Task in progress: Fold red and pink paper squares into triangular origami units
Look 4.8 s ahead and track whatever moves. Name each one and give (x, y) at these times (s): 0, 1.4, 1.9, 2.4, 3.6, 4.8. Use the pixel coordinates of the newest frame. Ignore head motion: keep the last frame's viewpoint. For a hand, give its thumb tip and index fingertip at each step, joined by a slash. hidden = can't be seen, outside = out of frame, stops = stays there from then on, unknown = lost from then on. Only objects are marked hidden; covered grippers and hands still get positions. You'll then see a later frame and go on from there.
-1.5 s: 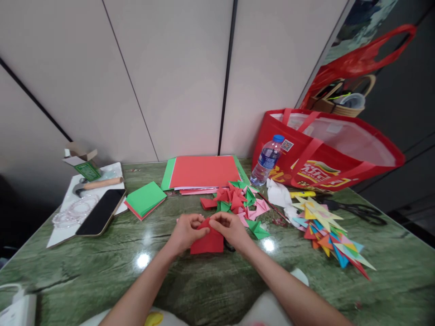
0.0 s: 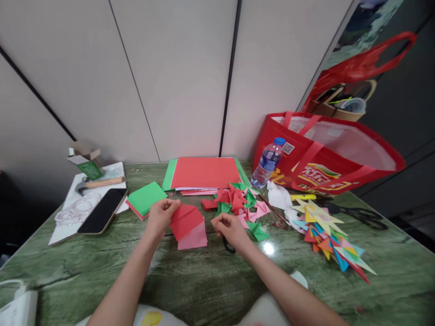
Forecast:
red paper square: (186, 222) (207, 229) (214, 214) (213, 208) stops
left hand: (182, 201)/(179, 207) (206, 221)/(206, 215) (207, 222)/(209, 218) (206, 221)/(208, 217) (208, 219)/(208, 215) (210, 219)/(205, 207)

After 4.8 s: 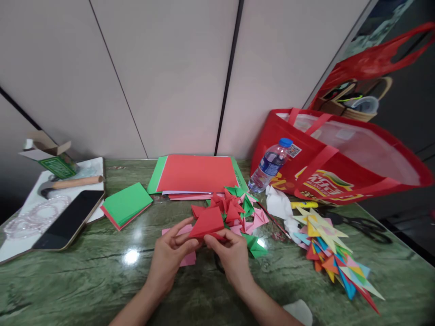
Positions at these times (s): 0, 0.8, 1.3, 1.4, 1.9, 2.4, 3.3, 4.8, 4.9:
red paper square: (207, 224) (210, 231) (209, 229) (208, 230) (206, 232) (207, 232) (207, 236) (193, 227) (195, 231)
left hand: (199, 240)/(195, 221) (200, 248)/(197, 237) (202, 248)/(199, 238) (203, 249)/(201, 239) (204, 250)/(202, 244) (204, 249)/(201, 244) (204, 251)/(200, 249) (189, 239)/(185, 237) (192, 243)/(187, 241)
right hand: (206, 237)/(207, 240) (208, 245)/(212, 246) (207, 243)/(214, 243) (206, 244)/(213, 242) (204, 246)/(223, 242) (205, 245)/(217, 232) (201, 253)/(208, 232) (212, 241)/(211, 223) (207, 243)/(210, 222)

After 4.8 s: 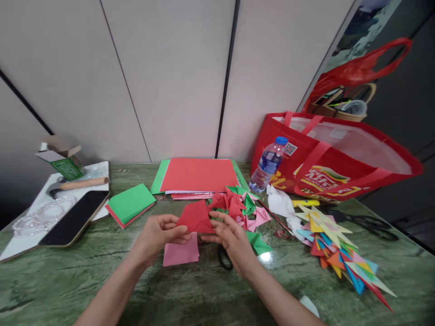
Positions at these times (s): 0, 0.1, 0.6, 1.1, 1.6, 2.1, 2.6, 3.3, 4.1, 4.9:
red paper square: (196, 218) (198, 222) (210, 229) (210, 240) (207, 248) (205, 249) (201, 251) (194, 249) (197, 259) (196, 261)
left hand: (192, 228)/(187, 228) (195, 233)/(190, 232) (201, 237)/(202, 230) (200, 234)/(204, 245) (200, 234)/(202, 246) (207, 237)/(205, 251) (205, 235)/(202, 248) (201, 230)/(198, 242) (204, 240)/(191, 255) (207, 245)/(193, 259)
right hand: (214, 230)/(213, 215) (210, 232)/(212, 215) (208, 233)/(209, 221) (208, 233)/(211, 221) (205, 236)/(206, 234) (207, 232)/(208, 232) (210, 236)/(203, 237) (202, 245)/(194, 236) (202, 243)/(203, 237) (202, 248)/(203, 237)

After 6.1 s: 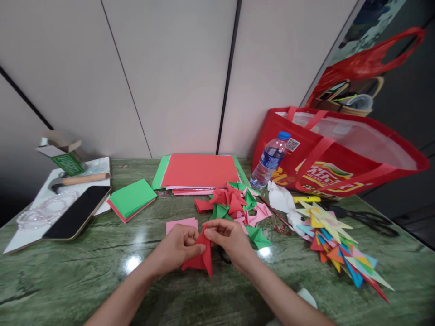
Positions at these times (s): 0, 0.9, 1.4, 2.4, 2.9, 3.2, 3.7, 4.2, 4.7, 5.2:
red paper square: (201, 254) (203, 253) (206, 259) (202, 256) (204, 259) (204, 257) (204, 252) (209, 252) (213, 253) (199, 242)
left hand: (211, 247)/(195, 249) (210, 247)/(196, 249) (216, 252)/(197, 252) (212, 246)/(208, 255) (215, 250)/(207, 255) (212, 245)/(207, 244) (209, 238)/(201, 242) (209, 235)/(203, 233) (210, 236)/(206, 239) (198, 223)/(194, 230)
right hand: (205, 233)/(204, 227) (205, 232)/(207, 232) (208, 225)/(210, 235) (208, 251)/(203, 232) (209, 252)/(204, 235) (208, 254)/(204, 238) (205, 239)/(207, 237) (208, 238)/(206, 240) (208, 236)/(209, 241) (213, 236)/(209, 240)

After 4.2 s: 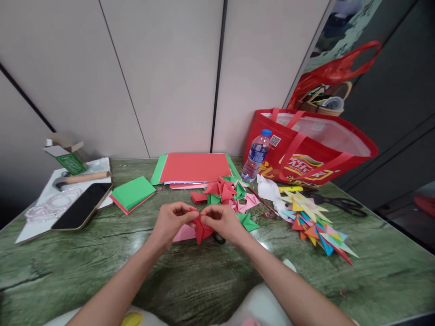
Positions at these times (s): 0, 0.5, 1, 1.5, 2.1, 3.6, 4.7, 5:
red paper square: (202, 228) (205, 228) (194, 222) (187, 218) (194, 215) (194, 213) (199, 213) (197, 217)
left hand: (201, 213)/(197, 213) (203, 214)/(199, 218) (192, 205)/(189, 212) (182, 205)/(179, 210) (195, 205)/(194, 211) (196, 212)/(195, 222) (198, 219)/(199, 225) (200, 217)/(203, 222)
right hand: (201, 217)/(200, 220) (202, 216)/(202, 220) (206, 217)/(202, 220) (203, 212)/(203, 212) (198, 218)/(201, 213) (199, 215)/(202, 208) (199, 215)/(202, 214) (200, 213)/(203, 213)

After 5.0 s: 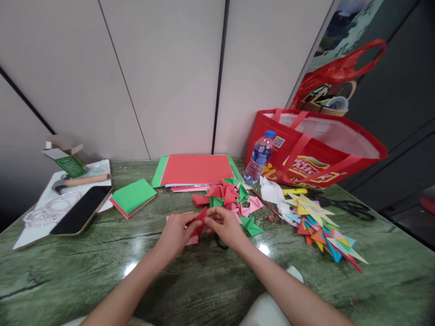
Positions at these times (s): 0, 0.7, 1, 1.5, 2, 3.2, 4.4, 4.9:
red paper square: (200, 223) (198, 229) (199, 228) (201, 228) (202, 227) (201, 232) (199, 244) (200, 245)
left hand: (203, 222)/(206, 228) (203, 217)/(203, 226) (201, 218)/(202, 217) (202, 224)/(197, 220) (202, 219)/(201, 224) (207, 224)/(193, 237) (210, 235)/(201, 244) (208, 233)/(209, 235)

